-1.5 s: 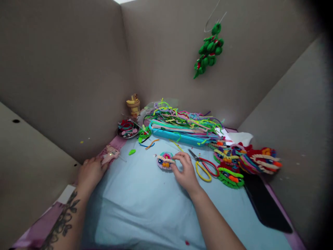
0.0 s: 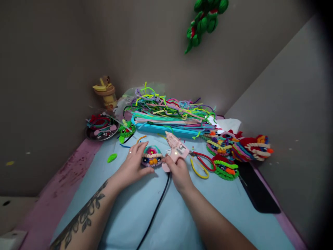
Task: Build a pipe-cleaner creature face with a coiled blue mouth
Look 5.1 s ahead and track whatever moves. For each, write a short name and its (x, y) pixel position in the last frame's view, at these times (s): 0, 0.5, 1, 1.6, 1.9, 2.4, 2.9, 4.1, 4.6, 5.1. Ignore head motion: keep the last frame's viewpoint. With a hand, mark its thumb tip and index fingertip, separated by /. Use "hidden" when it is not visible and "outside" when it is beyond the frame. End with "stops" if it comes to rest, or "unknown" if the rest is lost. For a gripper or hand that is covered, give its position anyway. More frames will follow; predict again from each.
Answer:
pink hot glue gun: (176, 151) (180, 158) (174, 159) (173, 163) (171, 169) (170, 170) (170, 169) (168, 171) (168, 169) (177, 162)
small orange pom-pom: (151, 162) (151, 162) (152, 161) (143, 150) (144, 152) (145, 153) (145, 152) (144, 152) (143, 152) (150, 156)
left hand: (153, 168)/(150, 143) (153, 165)/(151, 161) (151, 162)/(150, 161) (144, 149)/(144, 156) (145, 151)/(145, 158) (146, 152)/(146, 156) (145, 152)/(147, 155) (144, 152)/(145, 154) (143, 152)/(145, 155) (147, 157)/(149, 159)
right hand: (166, 156)/(164, 158) (168, 163)/(164, 165) (163, 165)/(160, 163) (162, 177)/(159, 177) (160, 179)/(157, 174) (159, 180)/(157, 178) (158, 179)/(156, 177) (157, 180)/(155, 179) (158, 179)/(156, 175) unknown

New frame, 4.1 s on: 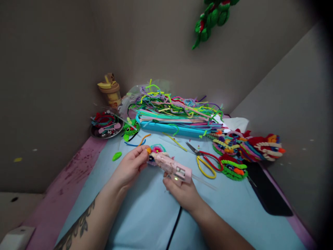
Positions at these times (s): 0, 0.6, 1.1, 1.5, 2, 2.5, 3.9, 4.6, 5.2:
pink hot glue gun: (175, 169) (175, 168) (184, 160) (190, 155) (188, 156) stops
small orange pom-pom: (149, 151) (148, 150) (154, 155) (156, 159) hidden hidden hidden hidden hidden
left hand: (151, 150)/(151, 153) (150, 150)/(151, 153) (154, 155)/(155, 157) (154, 160)/(154, 159) (156, 161)/(155, 160) (155, 159)/(154, 154) (157, 157)/(153, 144) (162, 160)/(166, 153) (162, 159)/(163, 156)

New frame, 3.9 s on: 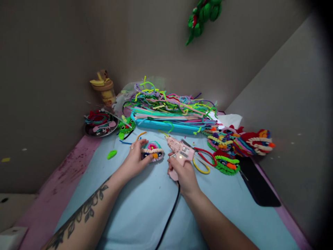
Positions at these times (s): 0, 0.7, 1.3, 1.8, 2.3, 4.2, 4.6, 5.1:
pink hot glue gun: (181, 153) (181, 153) (180, 153) (174, 157) (171, 165) (175, 158) (181, 151) (180, 153)
small orange pom-pom: (156, 156) (156, 156) (157, 156) (139, 143) (145, 149) (141, 146) (154, 155) (157, 154)
left hand: (151, 155)/(148, 142) (157, 157)/(160, 150) (156, 157)/(157, 154) (139, 143)/(139, 140) (147, 151)/(146, 147) (142, 147)/(139, 143) (151, 157)/(150, 154) (156, 157)/(156, 153)
right hand: (171, 156)/(170, 155) (170, 156)/(169, 156) (170, 156)/(170, 156) (163, 165)/(162, 158) (161, 174)/(161, 171) (163, 165)/(163, 158) (171, 155)/(170, 155) (171, 156)/(168, 154)

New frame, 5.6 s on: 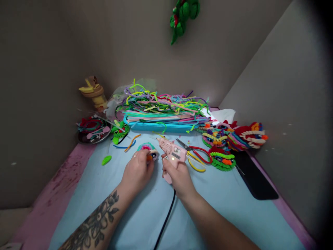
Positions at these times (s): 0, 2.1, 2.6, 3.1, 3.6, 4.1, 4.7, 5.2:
pink hot glue gun: hidden (175, 153) (173, 155) (172, 156) (176, 153) (161, 162) (74, 173) (70, 179)
left hand: (150, 160)/(149, 154) (117, 143)/(105, 137) (135, 151)/(134, 148) (138, 153)/(140, 156) (107, 140)/(99, 138) (150, 195)/(147, 177) (67, 202)/(64, 196) unknown

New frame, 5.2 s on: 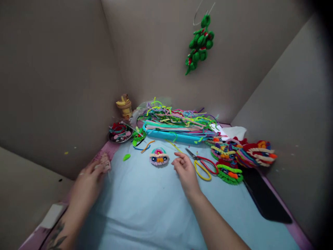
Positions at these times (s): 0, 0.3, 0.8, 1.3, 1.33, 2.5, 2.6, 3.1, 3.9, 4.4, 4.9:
right hand: (173, 159)/(174, 155) (170, 161)/(166, 159) (167, 164)/(160, 158) (168, 163)/(161, 158) (168, 163)/(161, 158) (166, 166)/(158, 159) (168, 165)/(161, 157) (169, 164)/(161, 158) (178, 158)/(181, 160) (184, 153)/(180, 155) (178, 172)/(176, 165)

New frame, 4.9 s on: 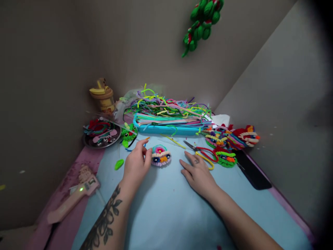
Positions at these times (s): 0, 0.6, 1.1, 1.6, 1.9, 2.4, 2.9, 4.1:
left hand: (150, 150)/(148, 142) (150, 150)/(151, 145) (151, 151)/(152, 149) (149, 151)/(150, 149) (145, 154)/(147, 149) (150, 156)/(155, 147) (148, 159)/(154, 144) (148, 159)/(152, 139)
right hand: (184, 169)/(179, 162) (203, 161)/(199, 161) (204, 166)/(209, 167) (193, 132)/(192, 134) (187, 127)/(186, 137) (172, 168)/(167, 162) (168, 173)/(163, 162) (171, 170)/(165, 160)

